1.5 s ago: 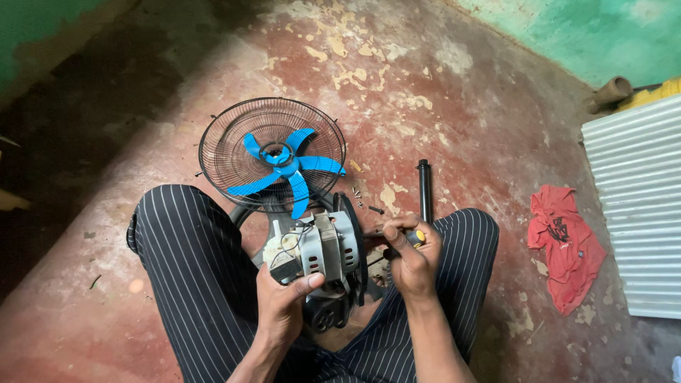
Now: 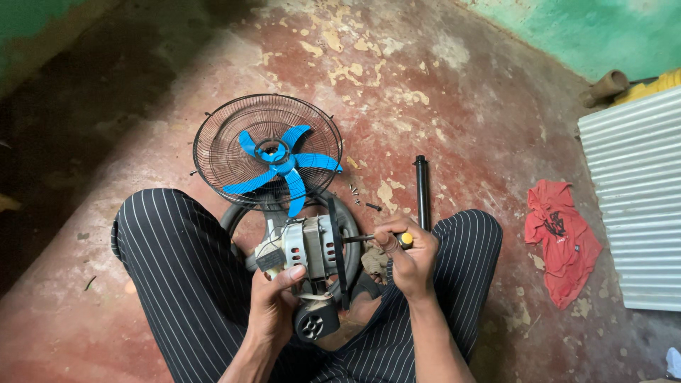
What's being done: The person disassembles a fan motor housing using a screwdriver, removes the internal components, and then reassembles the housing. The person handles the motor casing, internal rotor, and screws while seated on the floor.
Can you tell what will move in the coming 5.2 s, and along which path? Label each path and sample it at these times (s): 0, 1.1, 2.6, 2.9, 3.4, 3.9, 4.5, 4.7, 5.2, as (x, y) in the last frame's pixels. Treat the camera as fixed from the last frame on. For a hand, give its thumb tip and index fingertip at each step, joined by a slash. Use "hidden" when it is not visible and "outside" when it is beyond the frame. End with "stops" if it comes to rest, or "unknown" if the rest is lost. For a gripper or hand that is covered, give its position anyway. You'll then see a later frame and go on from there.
fan motor with black mounting plate: (311, 251) (309, 250) (250, 281) (298, 272) (335, 263) (383, 262) (382, 262) (368, 260) (349, 265)
yellow and black screwdriver: (402, 242) (400, 242) (388, 277) (367, 275) hidden hidden hidden hidden hidden
left hand: (298, 269)/(306, 247) (295, 266)/(305, 246) (224, 291)/(243, 256) (272, 296)/(283, 259) (333, 292)/(316, 256) (377, 299)/(352, 256) (214, 262)/(222, 261) (181, 264)/(173, 266) (193, 269)/(183, 256)
right hand: (379, 236)/(377, 236) (383, 231)/(380, 242) (370, 298)/(364, 253) (340, 303)/(354, 223) (386, 304)/(357, 241) (421, 301)/(396, 244) (424, 290)/(391, 249) (414, 288)/(373, 254) (400, 281)/(355, 258)

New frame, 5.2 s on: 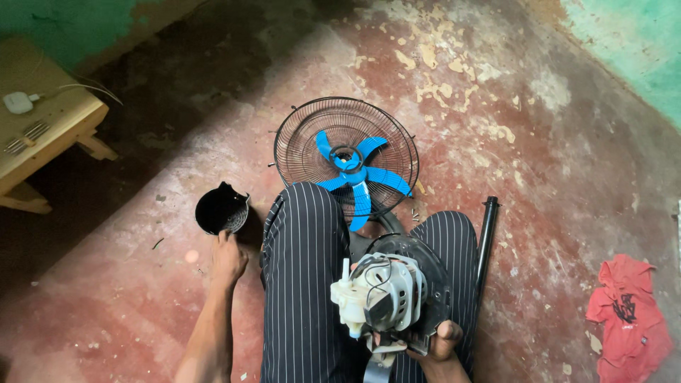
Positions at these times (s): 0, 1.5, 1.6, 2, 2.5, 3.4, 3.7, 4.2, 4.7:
fan motor with black mounting plate: (396, 293) (493, 346) (491, 348) (473, 342) (463, 338) (461, 341) (488, 328) (484, 345) (501, 373)
black plastic motor cover: (223, 212) (412, 382) (410, 381) (394, 379) (386, 367) (412, 377) (416, 381) outside outside
left hand: (241, 248)/(235, 233) outside/(323, 380) outside/(322, 380) outside/(308, 369) outside/(315, 357) outside/(354, 327) outside/(354, 317) outside/(362, 315) outside/(372, 327)
right hand: (448, 326)/(404, 287) outside/(527, 346) outside/(519, 340) outside/(492, 323) outside/(476, 341) outside/(504, 333) outside/(529, 339) outside/(522, 346) outside/(499, 325)

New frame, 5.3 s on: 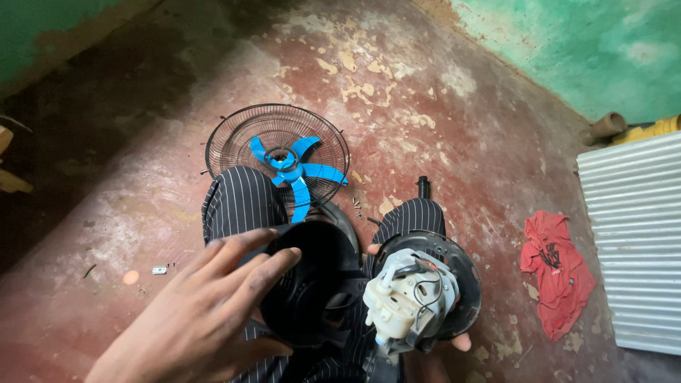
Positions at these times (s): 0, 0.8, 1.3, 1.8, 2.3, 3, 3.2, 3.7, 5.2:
fan motor with black mounting plate: (419, 293) (510, 280) (491, 274) (427, 271) (433, 284) (406, 274) (398, 271) (391, 261) (405, 253)
black plastic motor cover: (309, 283) (329, 273) (328, 267) (324, 274) (315, 264) (308, 264) (305, 264) (305, 269) (318, 272)
left hand: (285, 354)/(288, 253) (302, 284)/(293, 265) (354, 308)/(343, 273) (327, 310)/(331, 269) (382, 301)/(378, 284) (346, 289)/(338, 279) (345, 293)/(331, 269) (338, 294)/(328, 287) (319, 298)/(279, 221)
right hand: (465, 349)/(386, 277) (532, 347)/(522, 260) (521, 324)/(511, 261) (477, 313)/(459, 268) (490, 338)/(479, 282) (458, 319)/(438, 263) (450, 316)/(426, 264) (443, 297)/(414, 255) (438, 291)/(423, 243)

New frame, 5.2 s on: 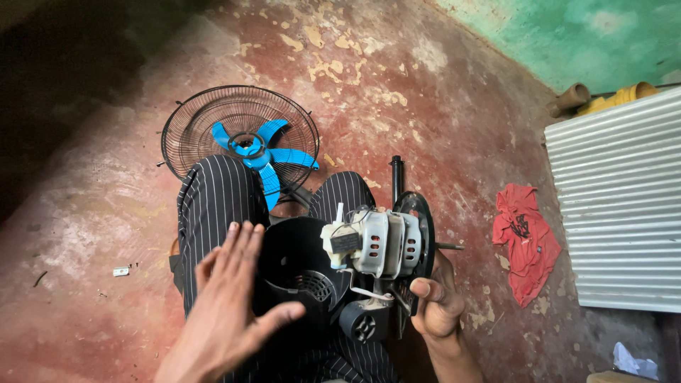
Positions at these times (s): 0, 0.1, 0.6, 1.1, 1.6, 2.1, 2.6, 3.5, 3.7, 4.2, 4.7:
fan motor with black mounting plate: (385, 247) (382, 248) (367, 266) (351, 275) (350, 285) (342, 299) (344, 308) (345, 316) (346, 316) (342, 318) (338, 315)
yellow and black screwdriver: hidden hidden (417, 277) (392, 281) (377, 288) (366, 301) (369, 307) (371, 318) (372, 318) (369, 321) (363, 318)
black plastic motor cover: (296, 274) (299, 274) (319, 283) (314, 285) (308, 294) (296, 302) (293, 311) (291, 316) stops
left hand: (298, 301)/(250, 223) (310, 313)/(257, 229) (323, 330)/(291, 234) (317, 335)/(300, 232) (318, 338)/(298, 251) (318, 343)/(283, 254) (318, 347)/(292, 279) (315, 352)/(284, 296) stops
right hand: (420, 285)/(402, 234) (415, 292)/(402, 234) (394, 315)/(392, 223) (361, 324)/(379, 233) (345, 342)/(365, 244) (336, 362)/(351, 248) (337, 376)/(347, 254) (339, 375)/(349, 260) (341, 375)/(350, 261) (344, 375)/(345, 265) (333, 378)/(341, 263)

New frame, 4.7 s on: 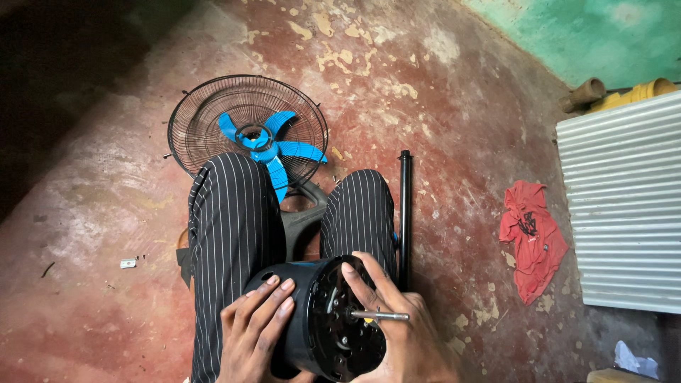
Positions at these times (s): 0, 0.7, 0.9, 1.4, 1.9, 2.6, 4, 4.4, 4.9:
fan motor with black mounting plate: (345, 317) (336, 321) (336, 321) (334, 317) (333, 319) (286, 330) (272, 335) (261, 340) (260, 372)
yellow and black screwdriver: (370, 321) hidden hidden hidden (361, 324) (411, 293) (381, 318) (381, 314) (360, 338)
black plastic motor cover: (292, 316) (287, 322) (287, 321) (286, 317) (283, 317) (243, 302) (270, 283) (265, 287) (249, 339)
left hand: (319, 353)/(287, 299) (323, 362)/(279, 282) (309, 344)/(278, 282) (318, 354)/(282, 284) (302, 337)/(283, 286) (235, 335)/(215, 335) (218, 343)/(261, 271) (194, 338)/(225, 289) (202, 353)/(218, 341)
right hand: (339, 381)/(350, 264) (329, 381)/(340, 265) (332, 377)/(339, 265) (329, 382)/(339, 263) (330, 381)/(337, 264) (315, 358)/(283, 290) (337, 377)/(353, 277) (348, 369)/(338, 290) outside/(317, 329)

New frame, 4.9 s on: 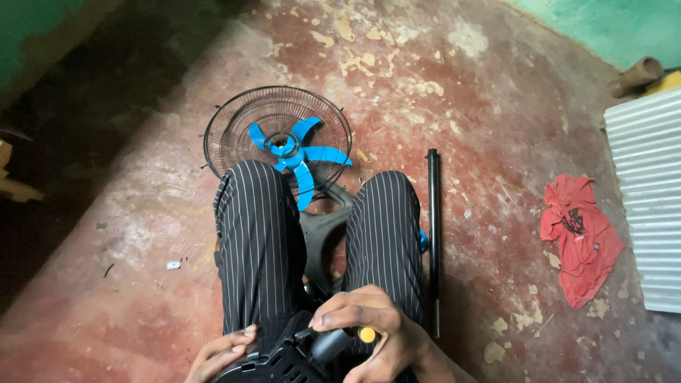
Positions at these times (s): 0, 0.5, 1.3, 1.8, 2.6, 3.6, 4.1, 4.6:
fan motor with black mounting plate: (282, 367) (280, 381) (305, 363) (320, 344) (335, 275) (331, 273) (336, 269) (334, 266)
yellow and black screwdriver: (366, 336) (352, 357) (374, 303) (394, 318) (392, 231) (403, 288) (395, 289) (361, 294)
black plastic motor cover: (271, 335) (271, 345) (276, 333) (294, 312) (324, 283) (325, 278) (326, 272) (318, 269)
left hand: (235, 348)/(250, 337) (241, 376)/(254, 361) (262, 364)/(259, 336) (274, 320)/(294, 298) (294, 249)/(302, 235) (291, 256)/(288, 232) (301, 254)/(295, 228) (300, 254)/(297, 228)
right hand: outside/(323, 326) outside/(305, 345) (358, 346)/(348, 290) (348, 310)/(357, 299) (354, 228)/(361, 227) (372, 284)/(374, 257) (353, 285)/(364, 244) (326, 276)/(340, 270)

